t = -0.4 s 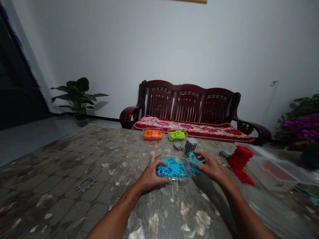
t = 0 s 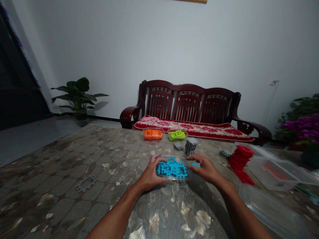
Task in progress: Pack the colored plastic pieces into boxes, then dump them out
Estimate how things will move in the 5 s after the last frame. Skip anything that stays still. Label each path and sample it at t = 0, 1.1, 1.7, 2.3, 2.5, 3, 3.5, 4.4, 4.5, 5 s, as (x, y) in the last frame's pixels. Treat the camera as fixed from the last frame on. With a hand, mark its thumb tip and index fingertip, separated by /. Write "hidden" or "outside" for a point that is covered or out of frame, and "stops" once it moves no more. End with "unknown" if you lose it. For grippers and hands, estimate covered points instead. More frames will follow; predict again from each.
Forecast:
clear tub of blue pieces: (172, 170) (173, 169) (172, 169) (171, 169) (171, 168) (173, 169) (173, 170) (173, 169) (173, 169) (184, 172)
blue plastic tile: (196, 165) (194, 159) (177, 165) hidden hidden hidden hidden hidden hidden hidden
left hand: (166, 181)/(167, 162) (167, 182)/(165, 156) (167, 181)/(165, 154) (167, 181)/(165, 154) (167, 181)/(165, 154) (166, 180)/(163, 153) (165, 180)/(162, 154) (164, 178)/(161, 153) (164, 179)/(160, 153) (173, 183)/(168, 157)
right hand: (189, 166)/(185, 160) (194, 162)/(195, 151) (179, 168)/(177, 164) (178, 168)/(176, 169) (180, 166)/(178, 167) (193, 159)/(192, 160) (190, 160)/(189, 162) (184, 179)/(182, 154) (183, 181)/(182, 155) (194, 184)/(190, 158)

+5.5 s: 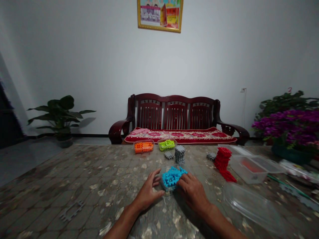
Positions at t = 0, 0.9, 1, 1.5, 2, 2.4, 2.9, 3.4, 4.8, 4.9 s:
clear tub of blue pieces: (174, 179) (199, 166) (198, 165) (196, 157) (191, 148) stops
clear box with hinged lid: (248, 169) (248, 169) (248, 169) (248, 169) (248, 169) (248, 169) (248, 169) (250, 168) (152, 181) (152, 181)
left hand: (165, 193)/(162, 170) (162, 191)/(163, 175) (162, 191)/(164, 176) (161, 190)/(164, 178) (160, 192)/(165, 182) (160, 192)/(166, 183) (162, 191)/(166, 184) (161, 191)/(166, 186) (144, 164)/(147, 166) (144, 164)/(148, 168)
right hand: (178, 187)/(177, 187) (207, 172)/(203, 172) (206, 169)/(202, 169) (202, 160)/(199, 159) (193, 151)/(191, 150) (192, 149)/(189, 147) (234, 160)/(231, 157) (246, 168)/(245, 168) (159, 191)/(156, 185) (165, 181)/(162, 175)

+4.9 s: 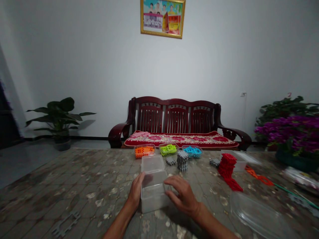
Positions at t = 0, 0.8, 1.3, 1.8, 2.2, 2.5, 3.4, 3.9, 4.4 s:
stack of gray plastic pieces: (182, 161) (182, 161) (183, 160) (183, 160) (182, 163) (183, 170) (175, 168) stops
gray plastic tile: hidden hidden hidden hidden hidden hidden (186, 165) (186, 164) (151, 189)
left hand: (146, 171)/(150, 175) (145, 181)/(149, 169) (147, 186)/(151, 171) (147, 186)/(151, 172) (148, 186)/(152, 173) (148, 185)/(152, 172) (149, 185)/(152, 171) (150, 187)/(153, 171) (152, 188)/(151, 170)
right hand: (168, 190)/(165, 183) (185, 167)/(194, 159) (180, 169)/(191, 155) (182, 169)/(190, 158) (183, 173)/(187, 161) (185, 182)/(187, 167) (185, 170)/(187, 158) (185, 169)/(189, 155) (170, 176)/(167, 165)

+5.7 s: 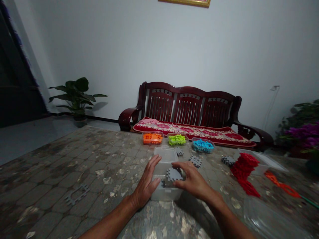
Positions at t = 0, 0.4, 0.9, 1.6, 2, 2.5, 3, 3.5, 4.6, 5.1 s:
gray plastic tile: (173, 175) (169, 184) (169, 184) hidden hidden hidden hidden hidden hidden hidden
gray plastic frame piece: (196, 161) (196, 161) (195, 160) (167, 174) hidden hidden hidden hidden hidden hidden
gray plastic tile: hidden hidden hidden (194, 161) (194, 161) (194, 157) (171, 180) stops
right hand: (175, 183)/(172, 165) (180, 175)/(175, 170) (196, 163)/(197, 154) (173, 178)/(171, 161) (195, 162)/(196, 153) (195, 163)/(195, 152) (182, 176)/(177, 162) (195, 166)/(195, 157) (190, 163)/(190, 154) (195, 166)/(195, 154)

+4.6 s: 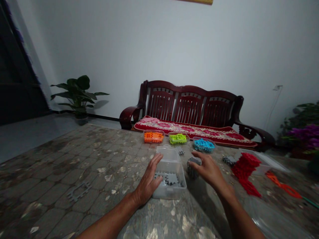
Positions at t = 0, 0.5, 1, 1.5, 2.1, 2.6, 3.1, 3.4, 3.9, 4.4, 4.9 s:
gray plastic tile: (194, 161) (194, 160) (172, 180) (172, 180) hidden hidden hidden hidden hidden hidden hidden
gray plastic tile: hidden hidden hidden (194, 162) (181, 165) (171, 179) (171, 179) hidden hidden hidden hidden
gray plastic frame piece: hidden hidden hidden hidden hidden (192, 162) (194, 163) (180, 165) (172, 177) hidden hidden
right hand: (191, 162)/(191, 153) (196, 165)/(196, 153) (181, 179)/(177, 167) (195, 168)/(194, 157) (186, 172)/(183, 155) (188, 163)/(186, 154) (195, 167)/(195, 155) (184, 173)/(182, 153) (193, 167)/(189, 155) (198, 169)/(196, 157) (198, 167)/(197, 155)

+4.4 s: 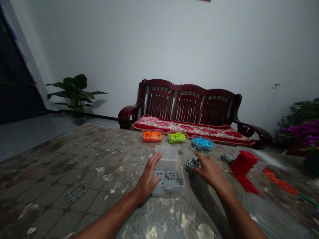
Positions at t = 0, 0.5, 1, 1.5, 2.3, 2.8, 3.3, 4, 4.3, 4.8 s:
gray plastic frame piece: (192, 162) (193, 161) (170, 175) hidden hidden hidden hidden hidden hidden hidden
gray plastic frame piece: hidden hidden hidden (191, 163) (171, 178) hidden hidden hidden hidden hidden
gray plastic tile: hidden hidden hidden hidden (191, 165) (192, 164) (172, 165) (170, 177) hidden hidden
gray plastic frame piece: hidden hidden hidden hidden hidden hidden hidden (191, 165) (192, 165) (180, 163)
right hand: (196, 168)/(195, 155) (197, 166)/(196, 154) (178, 170)/(175, 161) (195, 168)/(194, 158) (193, 163)/(190, 157) (196, 170)/(194, 160) (180, 172)/(177, 155) (193, 172)/(192, 159) (194, 171)/(193, 160) (181, 172)/(179, 158)

